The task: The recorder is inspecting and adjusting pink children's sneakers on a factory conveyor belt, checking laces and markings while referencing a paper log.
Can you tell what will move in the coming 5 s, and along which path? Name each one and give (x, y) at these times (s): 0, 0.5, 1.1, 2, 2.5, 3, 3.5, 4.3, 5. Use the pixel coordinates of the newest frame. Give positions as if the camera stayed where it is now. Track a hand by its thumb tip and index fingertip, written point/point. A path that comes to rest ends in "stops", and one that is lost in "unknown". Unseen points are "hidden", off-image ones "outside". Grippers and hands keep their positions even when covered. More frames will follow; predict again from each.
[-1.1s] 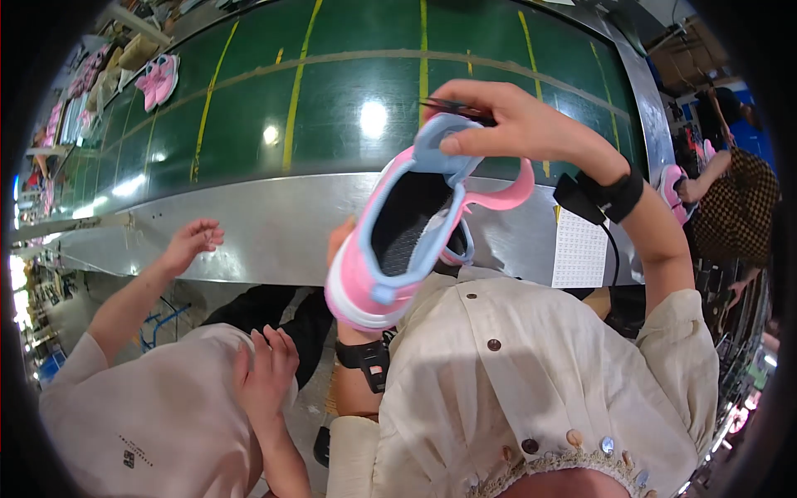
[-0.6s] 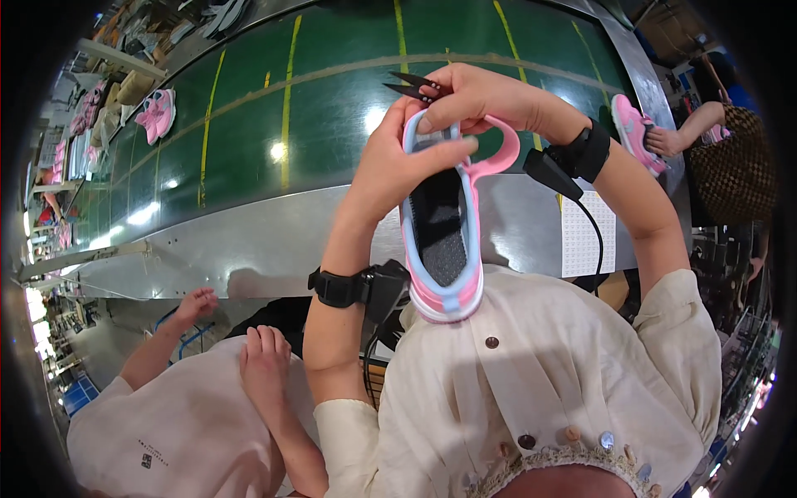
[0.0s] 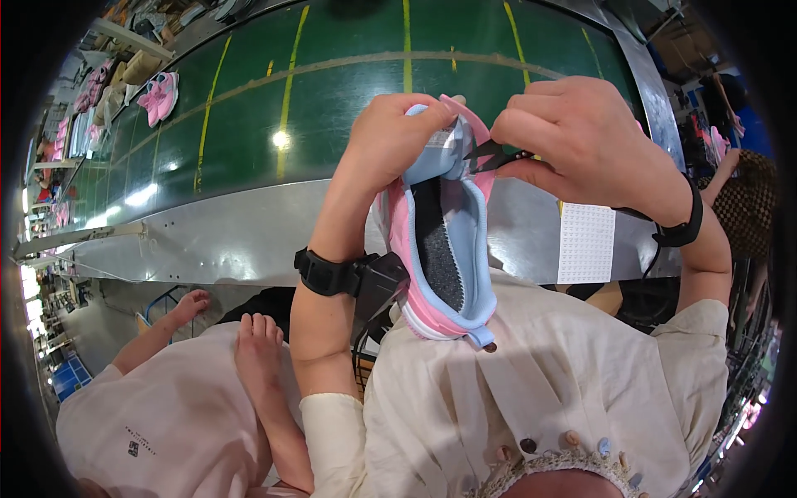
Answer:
pink sneaker with blue lining: (438, 224) (459, 231) (466, 233) (375, 204) (373, 198) (373, 198) (373, 198) (373, 198) (392, 198)
pink sneaker with blue lining: hidden hidden hidden (444, 208) (457, 209) (469, 216) (486, 213) (430, 201) (504, 166)
black thread snips: (496, 156) (506, 159) (522, 167) hidden hidden hidden (527, 176) (488, 212) hidden
left hand: (447, 109)/(451, 116) (483, 119)/(475, 129) (491, 127)/(488, 135) (377, 173)/(368, 160) (449, 164)/(444, 170) (444, 141)/(450, 150) (424, 149)/(437, 157) (413, 212)/(405, 205) (379, 210)/(385, 200)
right hand: (514, 178)/(509, 140) (522, 175)/(515, 137) (534, 177)/(521, 144) (468, 223)/(474, 199) (473, 222)/(480, 204) (508, 194)/(506, 183) (514, 182)/(515, 167) (474, 217)/(475, 210) (517, 189)/(505, 178)

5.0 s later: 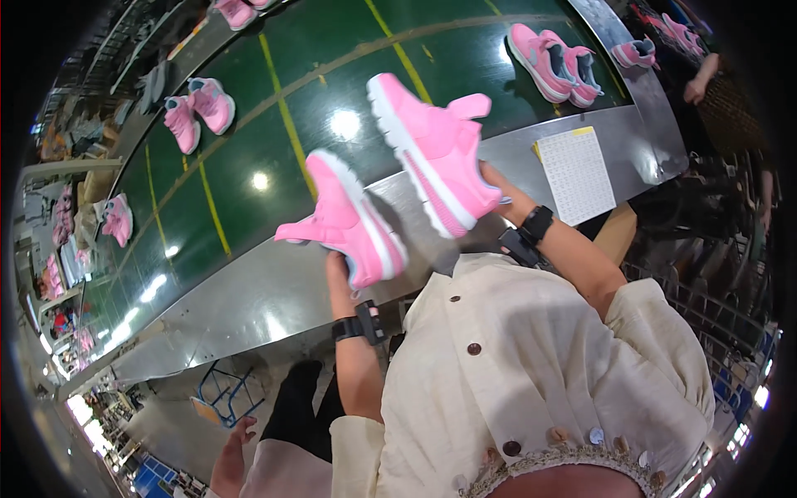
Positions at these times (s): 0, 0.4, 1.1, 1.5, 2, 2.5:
pink sneaker with blue lining: (351, 222) (370, 156) (371, 140) (331, 181) (376, 160) (385, 158)
pink sneaker with blue lining: (433, 152) (458, 123) (445, 97) (443, 186) (452, 192) (452, 192)
left hand: (343, 240)/(347, 225) (347, 182)/(365, 165) (359, 188)/(353, 152) (318, 214)/(365, 172) (343, 185)/(385, 157) (340, 168)/(376, 150)
right hand: (458, 168)/(445, 160) (490, 140)/(471, 137) (469, 145)/(464, 123) (472, 182)/(464, 160) (456, 116)/(449, 93) (475, 179)/(471, 177)

